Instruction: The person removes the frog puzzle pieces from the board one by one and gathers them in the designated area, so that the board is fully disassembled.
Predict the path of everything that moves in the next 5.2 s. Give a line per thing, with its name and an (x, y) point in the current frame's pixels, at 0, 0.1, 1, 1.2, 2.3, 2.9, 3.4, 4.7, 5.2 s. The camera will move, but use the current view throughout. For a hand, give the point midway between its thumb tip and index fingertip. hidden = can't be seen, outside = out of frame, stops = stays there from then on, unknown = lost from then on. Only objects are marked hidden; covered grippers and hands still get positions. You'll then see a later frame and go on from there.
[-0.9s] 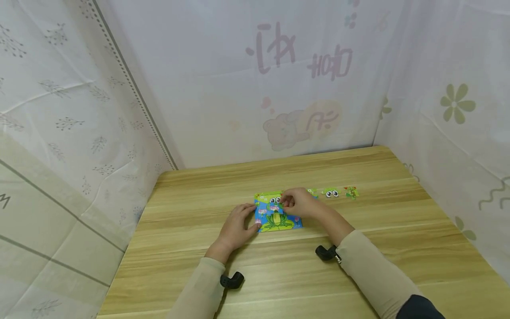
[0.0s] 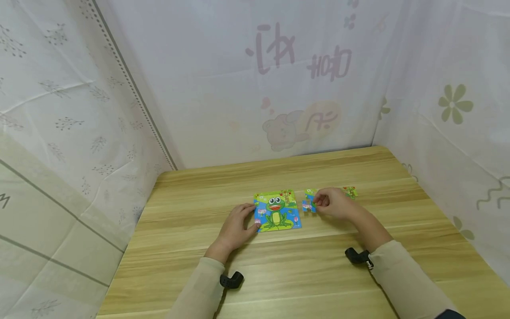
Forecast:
right hand: (310, 209) (313, 209) (318, 214) (318, 213) (307, 209) (282, 210) (273, 211) (277, 207) (278, 206)

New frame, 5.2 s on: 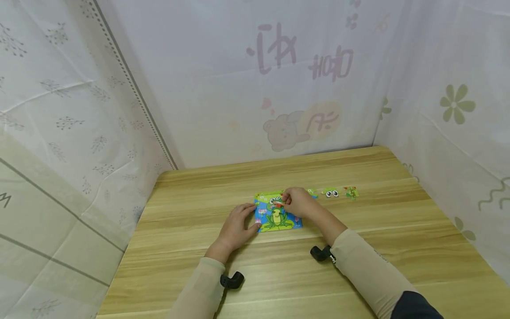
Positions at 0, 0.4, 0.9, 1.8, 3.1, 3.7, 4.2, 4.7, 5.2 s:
frog mouth puzzle piece: (277, 208) (277, 209) (286, 209) (318, 207) (337, 210) stops
right hand: (279, 206) (279, 207) (288, 208) (319, 203) (338, 207) (337, 207) (338, 207) (333, 203) (315, 202)

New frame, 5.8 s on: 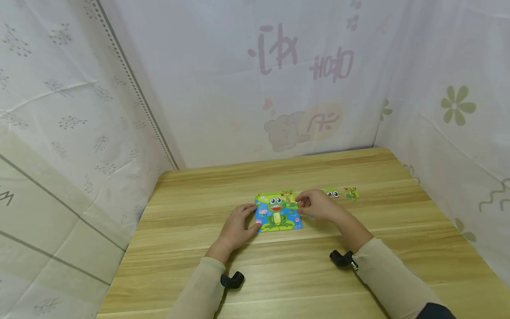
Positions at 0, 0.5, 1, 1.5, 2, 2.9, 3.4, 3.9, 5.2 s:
blue and green puzzle piece: (292, 213) (292, 213) (292, 213) (292, 212) (291, 211) (290, 210) (289, 209) (289, 209) (304, 207)
left hand: (253, 217) (254, 217) (254, 217) (253, 217) (254, 216) (254, 215) (262, 211) (265, 211) (255, 216)
right hand: (292, 208) (284, 212) (285, 211) (285, 211) (287, 206) (287, 210) (286, 210) (286, 211) (303, 209)

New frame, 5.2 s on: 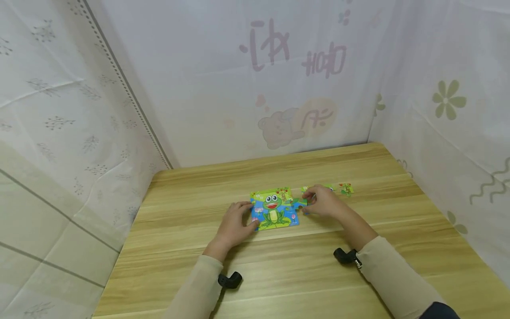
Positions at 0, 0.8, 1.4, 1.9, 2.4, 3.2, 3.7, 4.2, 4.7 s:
blue and green puzzle piece: (299, 205) (333, 203) (350, 204) stops
right hand: (298, 206) (332, 205) (350, 205) (352, 206) (352, 207) (347, 205) (322, 201) (295, 198) (276, 207)

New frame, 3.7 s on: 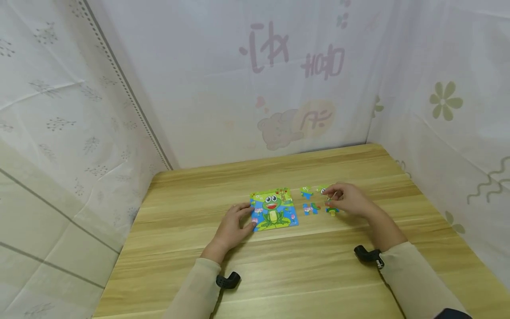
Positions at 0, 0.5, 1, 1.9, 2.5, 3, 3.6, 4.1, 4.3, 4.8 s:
lotus and lily pad corner puzzle piece: (261, 223) (261, 223) (261, 223) (261, 223) (261, 223) (261, 221) (261, 220) (263, 220) (264, 219) (273, 217)
right hand: (321, 201) (295, 198) (276, 208) (261, 223) (262, 223) (262, 219) (263, 218) (264, 216) (265, 216) (275, 217)

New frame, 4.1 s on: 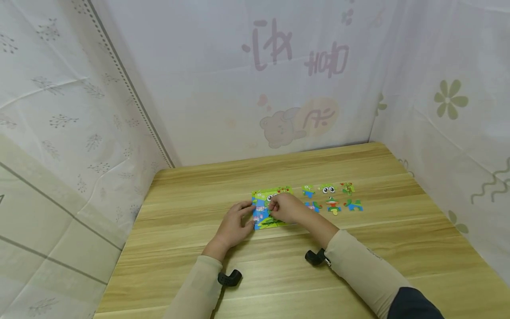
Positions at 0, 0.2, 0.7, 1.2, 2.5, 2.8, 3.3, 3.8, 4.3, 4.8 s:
lotus and lily pad corner puzzle piece: (265, 218) (266, 218) (274, 216) (294, 217) (315, 227) (316, 228) stops
right hand: (266, 215) (267, 215) (276, 215) (291, 218) (316, 226) (316, 226) (317, 227) (317, 226) (317, 226) (308, 220)

